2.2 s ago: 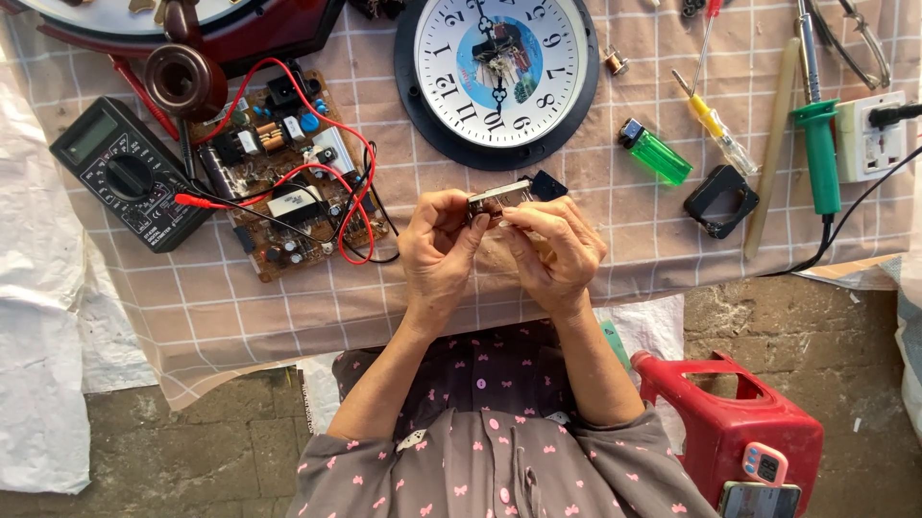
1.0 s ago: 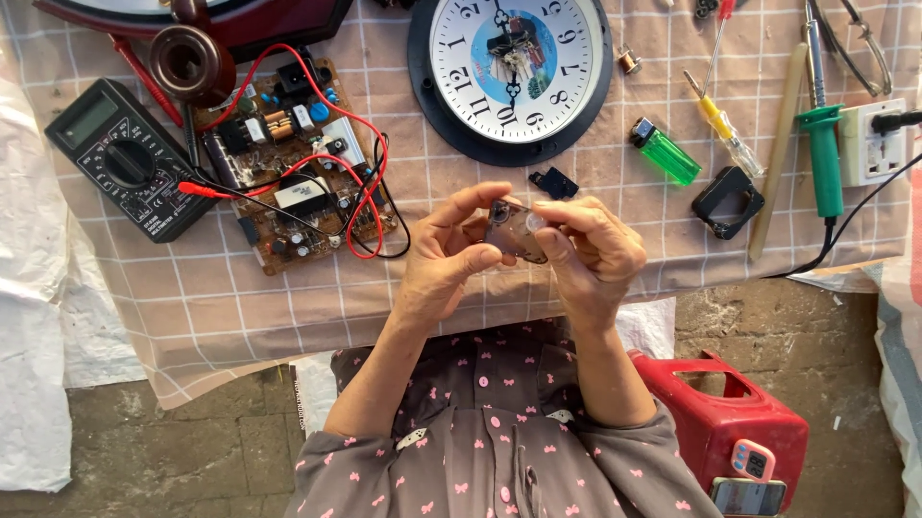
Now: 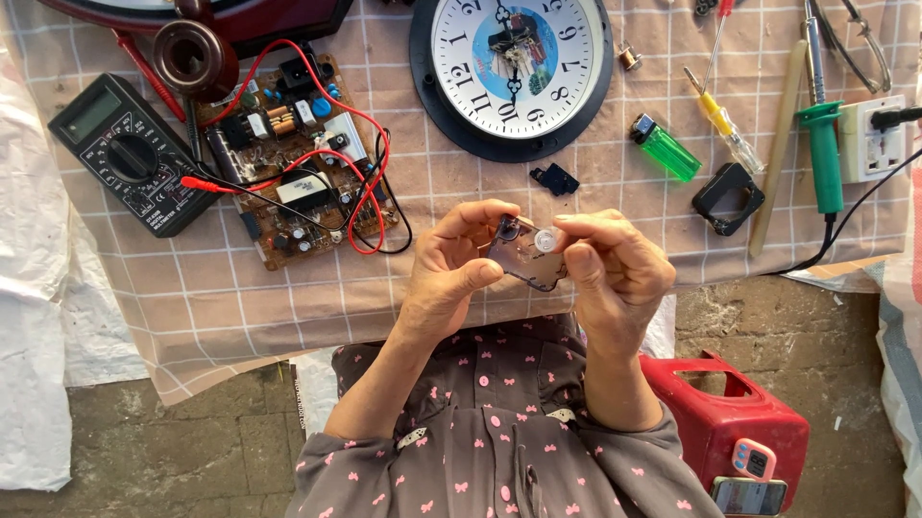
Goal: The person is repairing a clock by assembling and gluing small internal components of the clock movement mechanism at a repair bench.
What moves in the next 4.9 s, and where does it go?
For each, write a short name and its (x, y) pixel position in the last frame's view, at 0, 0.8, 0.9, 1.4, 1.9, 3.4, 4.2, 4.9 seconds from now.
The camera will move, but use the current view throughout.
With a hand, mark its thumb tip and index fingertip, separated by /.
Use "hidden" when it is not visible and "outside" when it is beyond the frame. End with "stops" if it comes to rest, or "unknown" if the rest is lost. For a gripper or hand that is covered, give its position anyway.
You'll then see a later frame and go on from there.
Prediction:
smoky transparent plastic movement plate: (529, 252) (536, 257) (540, 259) (555, 257) (557, 258) (486, 204) (474, 191) (484, 183)
small white plastic gear: (546, 240) (549, 251) (552, 261) (562, 284) (566, 286) hidden hidden hidden
left hand: (502, 267)/(508, 205) (512, 278)/(511, 212) (515, 283)/(517, 215) (533, 287)/(529, 238) (535, 285)/(532, 243) (472, 212)/(472, 191) (462, 196)/(445, 172) (471, 197)/(454, 163)
right hand: (568, 241)/(560, 226) (623, 244)/(603, 236) (627, 251)/(606, 243) (568, 303)/(594, 277) (560, 304)/(584, 281) (566, 301)/(589, 316) (606, 168)/(614, 173) (570, 182)/(581, 173)

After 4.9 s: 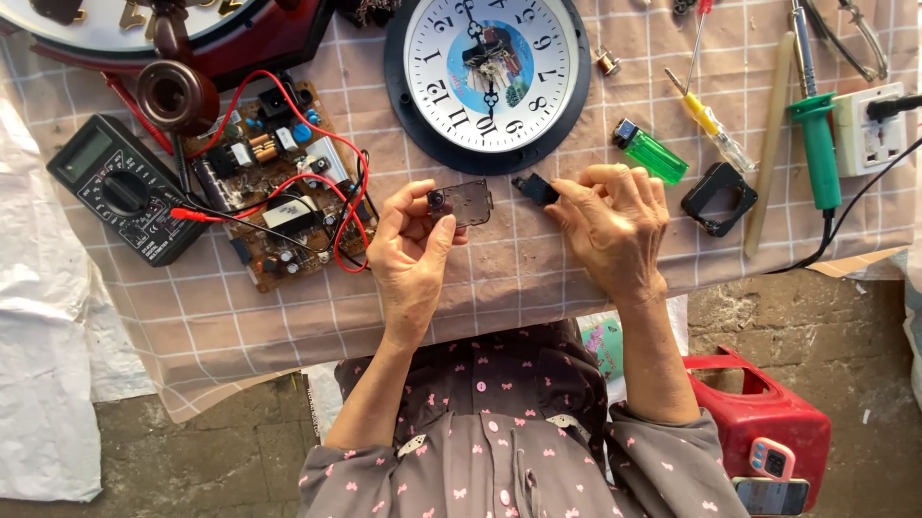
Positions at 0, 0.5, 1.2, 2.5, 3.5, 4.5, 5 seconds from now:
small flat black plastic insert: (536, 189) (535, 208) (538, 211) (474, 216) stops
right hand: (548, 197)/(558, 187) (555, 209)/(557, 215) (557, 216)/(558, 223) (481, 223)/(476, 199) (480, 236)/(482, 205) (465, 229)/(469, 201) (467, 240)/(470, 205)

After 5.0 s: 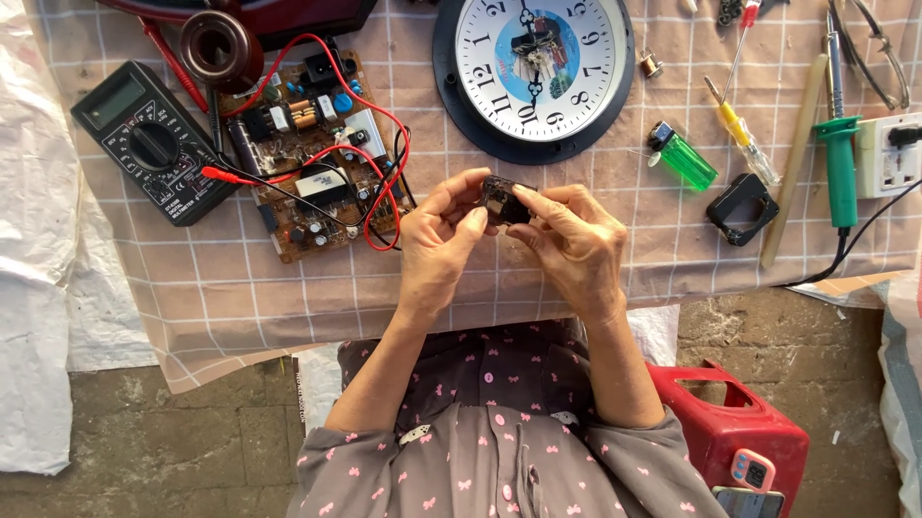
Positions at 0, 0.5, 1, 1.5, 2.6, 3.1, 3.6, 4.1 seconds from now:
smoky transparent plastic movement plate: (506, 199) (507, 204) (511, 206) (531, 226) (563, 247) (560, 251) stops
small flat black plastic insert: (511, 207) (509, 206) (511, 211) (532, 230) hidden hidden (568, 280) hidden
small copper wire coil: (650, 65) (650, 65) (650, 65) (656, 62) (565, 258) (558, 261) (555, 258) (554, 269)
left hand: (487, 209)/(485, 170) (531, 222)/(505, 169) (531, 221)/(506, 173) (544, 245)/(521, 183) (586, 275)/(581, 210) (577, 281)/(575, 220) (563, 275)/(570, 217) (528, 253)/(556, 234)
right hand: (507, 222)/(515, 187) (511, 221)/(520, 194) (517, 235)/(530, 202) (655, 76)/(665, 45) (585, 253)/(577, 260) (577, 252)/(566, 259) (573, 254)/(565, 258) (566, 269)/(565, 267)

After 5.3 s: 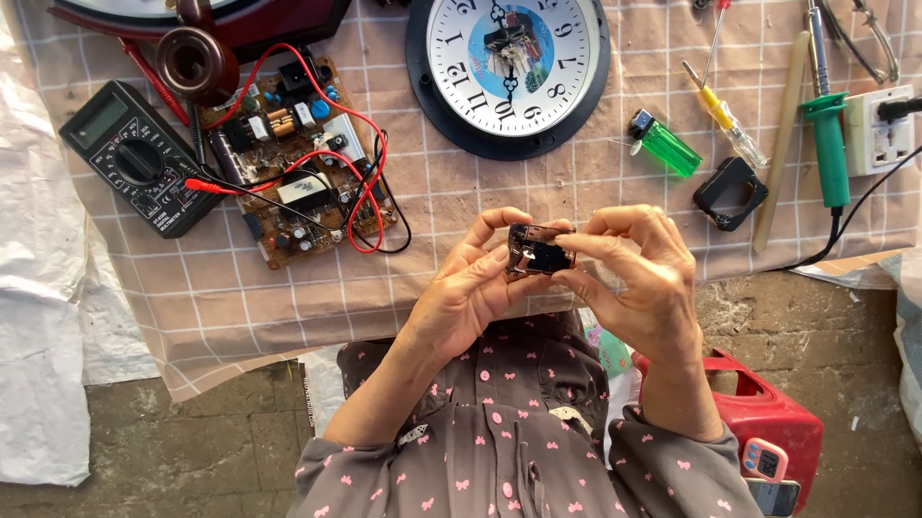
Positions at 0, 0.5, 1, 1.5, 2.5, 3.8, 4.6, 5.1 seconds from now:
small flat black plastic insert: (546, 258) (538, 256) (544, 254) (546, 245) (545, 233) (552, 243) (561, 252) (586, 250)
left hand: (505, 247)/(526, 217) (499, 246)/(519, 217) (501, 244)/(520, 216) (504, 247)/(520, 218) (504, 253)/(507, 221) (512, 261)/(515, 224) (512, 260)/(519, 227) (522, 257)/(533, 220)
right hand: (555, 266)/(558, 238) (548, 264)/(548, 241) (558, 262)/(572, 223) (549, 270)/(539, 249) (543, 265)/(559, 252) (527, 275)/(534, 274) (566, 265)/(575, 244) (588, 260)/(597, 233)

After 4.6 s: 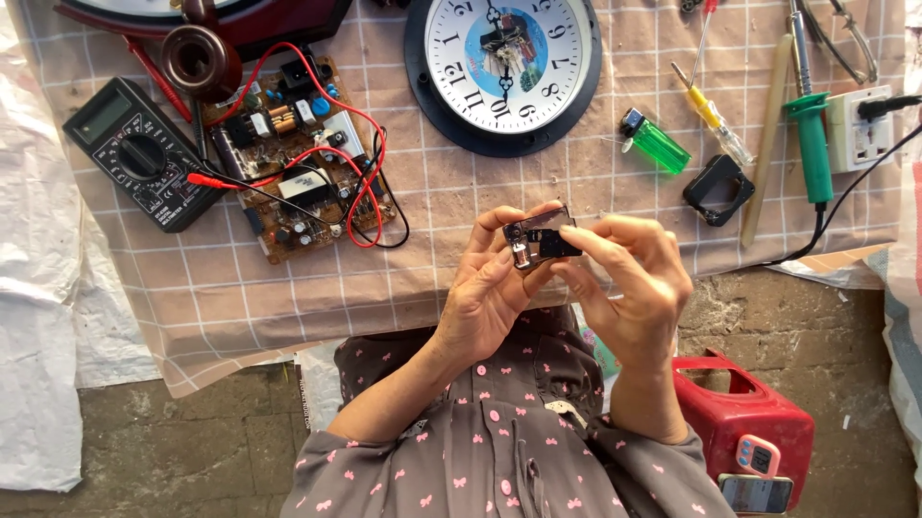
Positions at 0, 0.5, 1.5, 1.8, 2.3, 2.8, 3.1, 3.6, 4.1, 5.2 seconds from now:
smoky transparent plastic movement plate: (540, 239) (552, 234) (563, 228) (555, 218) (505, 188) (550, 201) (565, 201) (553, 213) (549, 214) (548, 225)
small flat black plastic insert: (556, 243) (585, 240) (579, 233) (575, 222) (580, 144) (572, 141) stops
small copper wire coil: (520, 253) (530, 249) (537, 239) (531, 228) (487, 207) (527, 224) (543, 222) (533, 230) (529, 230) (527, 240)
left hand: (509, 250)/(516, 219) (518, 246)/(529, 212) (545, 244)/(547, 192) (539, 238)/(535, 186) (501, 216)/(485, 163) (518, 208)/(527, 170) (535, 208)/(543, 171) (527, 211)/(536, 174) (518, 216)/(530, 181) (523, 236)/(532, 184)
right hand: (561, 254)/(569, 233) (582, 249)/(591, 221) (581, 240)/(586, 215) (572, 232)/(577, 207) (563, 173)/(582, 134) (530, 239)/(544, 190) (543, 237)/(552, 194) (524, 244)/(542, 205) (519, 240)/(542, 208) (526, 245)/(538, 221)

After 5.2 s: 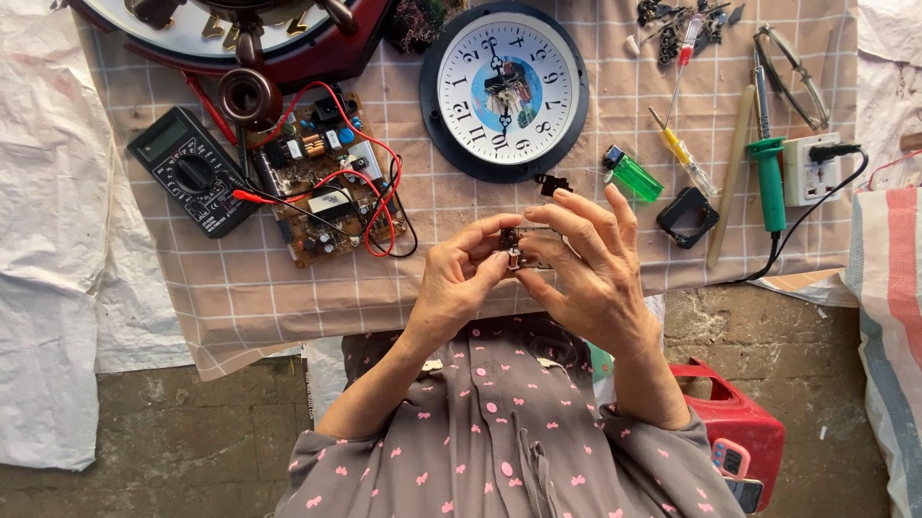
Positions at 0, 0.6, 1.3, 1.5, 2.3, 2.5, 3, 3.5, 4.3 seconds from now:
smoky transparent plastic movement plate: (530, 248) (535, 246) (490, 222) (493, 221) (505, 227) (506, 227) (508, 228) (510, 230) (522, 235)
small flat black plastic insert: (553, 184) (553, 184) (554, 186) (567, 186) (517, 230) (523, 234) (512, 234) (513, 236) (524, 241)
small copper wire coil: (513, 259) (512, 253) (470, 235) (472, 234) (486, 240) (486, 241) hidden hidden hidden
left hand: (511, 255)/(519, 213) (517, 255)/(527, 217) (473, 233)/(475, 196) (476, 234)/(478, 196) (489, 241)/(492, 202) (490, 242)/(493, 202) (495, 244)/(498, 204) (504, 245)/(502, 206) (511, 240)/(510, 212)
right hand: (512, 263)/(521, 245) (513, 261)/(527, 232) (553, 198)/(560, 175) (561, 198)/(570, 177) (523, 233)/(517, 216) (520, 236)/(516, 222) (515, 236)/(511, 221) (519, 235)/(512, 222) (536, 241)/(532, 226)

